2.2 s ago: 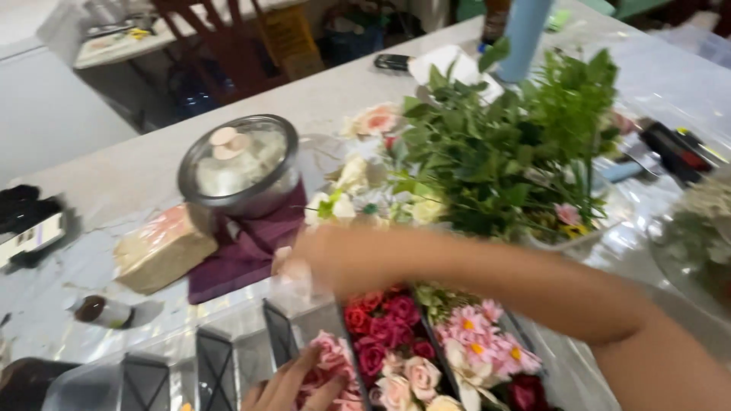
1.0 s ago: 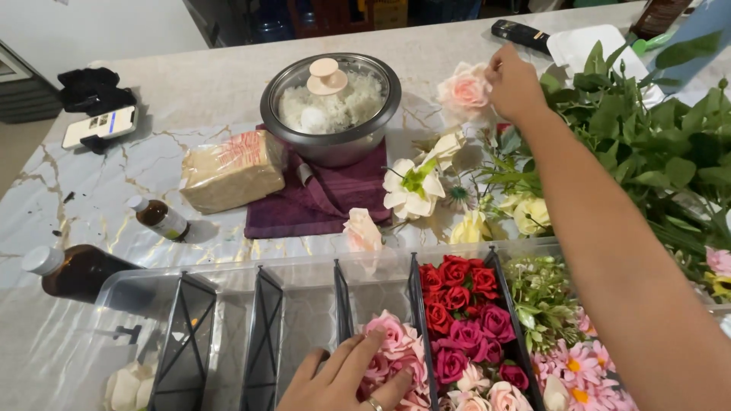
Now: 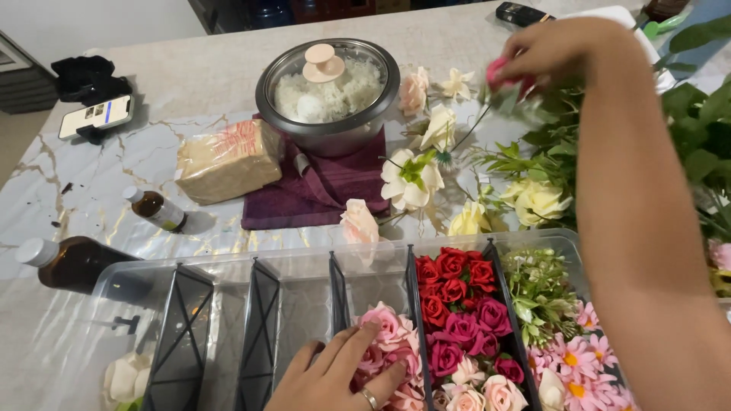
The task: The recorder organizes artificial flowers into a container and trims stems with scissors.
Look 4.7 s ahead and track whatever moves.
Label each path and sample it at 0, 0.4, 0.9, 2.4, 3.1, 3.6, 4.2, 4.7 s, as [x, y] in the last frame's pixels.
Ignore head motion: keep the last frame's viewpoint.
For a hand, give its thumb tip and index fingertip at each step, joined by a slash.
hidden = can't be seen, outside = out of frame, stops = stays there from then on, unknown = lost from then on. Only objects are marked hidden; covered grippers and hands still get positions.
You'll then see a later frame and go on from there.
hot pink rosebud with stem: [503, 74] [517, 17] [370, 193] hidden [334, 287] [352, 300] [357, 324] [356, 347]
left hand: [382, 398]/[397, 366] [383, 402]/[397, 367] outside/[403, 379] outside/[400, 372] outside/[392, 381] outside/[395, 373] [370, 387]/[368, 357] [387, 397]/[380, 326]
right hand: [494, 79]/[501, 79] [508, 22]/[511, 15] [371, 206]/[362, 196] [381, 318]/[376, 299] [372, 295]/[359, 290] [372, 309]/[346, 278] [409, 344]/[377, 350] [408, 243]/[361, 235]

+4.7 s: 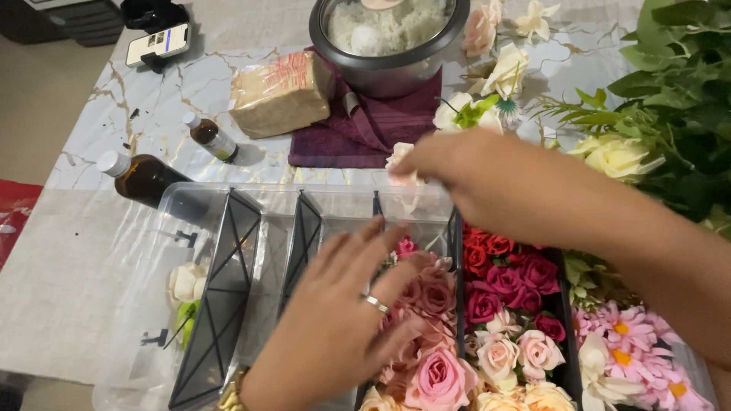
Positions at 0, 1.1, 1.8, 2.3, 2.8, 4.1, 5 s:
large pale blush rose head: [402, 166] [413, 154] [396, 223] [408, 246] [414, 250] [411, 249] [430, 244]
left hand: [419, 321]/[417, 255] [448, 360]/[433, 289] [443, 359]/[427, 300] [441, 358]/[430, 293] [434, 360]/[425, 299] [428, 330]/[403, 242] [424, 332]/[423, 250]
right hand: [452, 177]/[403, 167] [436, 114]/[420, 96] [418, 212]/[423, 196] [435, 240]/[431, 229] [446, 274]/[456, 263] outside [474, 29]/outside

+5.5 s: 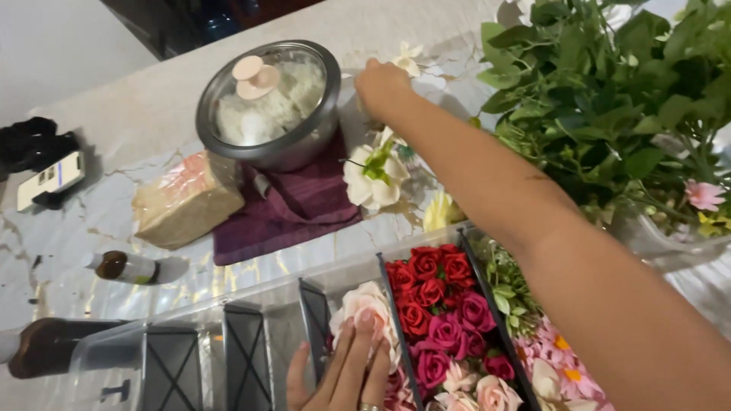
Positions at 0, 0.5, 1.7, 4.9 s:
peach-pink rose head: hidden hidden [347, 298] [365, 307]
large pale blush rose head: [365, 320] [383, 306] hidden [392, 320]
left hand: [380, 368]/[379, 339] [399, 391]/[394, 330] outside/[393, 338] [370, 328]/[384, 273]

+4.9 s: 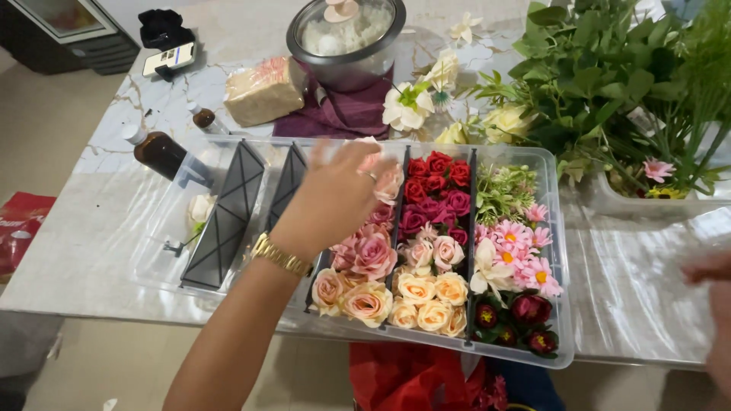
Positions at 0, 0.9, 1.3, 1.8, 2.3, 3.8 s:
red bag with white patch: [413, 379] [413, 379] [413, 379] [413, 379] [413, 379] outside
left hand: [364, 187]/[386, 151] [369, 176]/[381, 169] [363, 163]/[365, 165] [358, 182]/[365, 177] [369, 191]/[369, 193] [318, 388]/[312, 377]

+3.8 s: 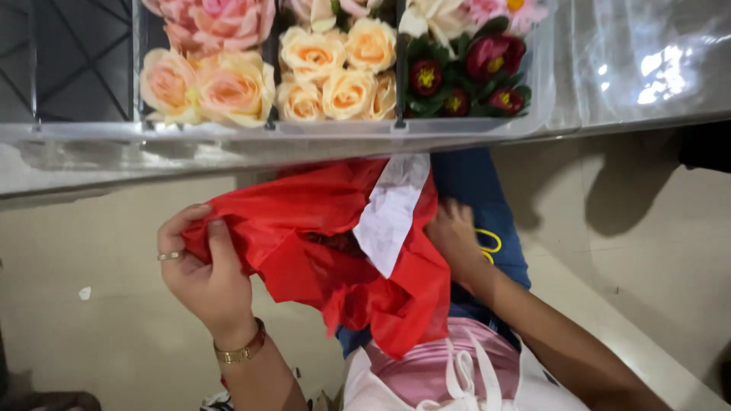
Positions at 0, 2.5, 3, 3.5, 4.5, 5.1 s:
red bag with white patch: [337, 251] [288, 272] [389, 229] [285, 215] [371, 235] [359, 232]
pink flower spray with green stems: hidden hidden hidden [548, 242] [576, 223] [536, 194]
left hand: [221, 221]/[208, 210] [188, 349]/[77, 215] [389, 250]/[390, 205] [397, 248]/[400, 221] [416, 261]/[418, 243] [409, 287]/[442, 273]

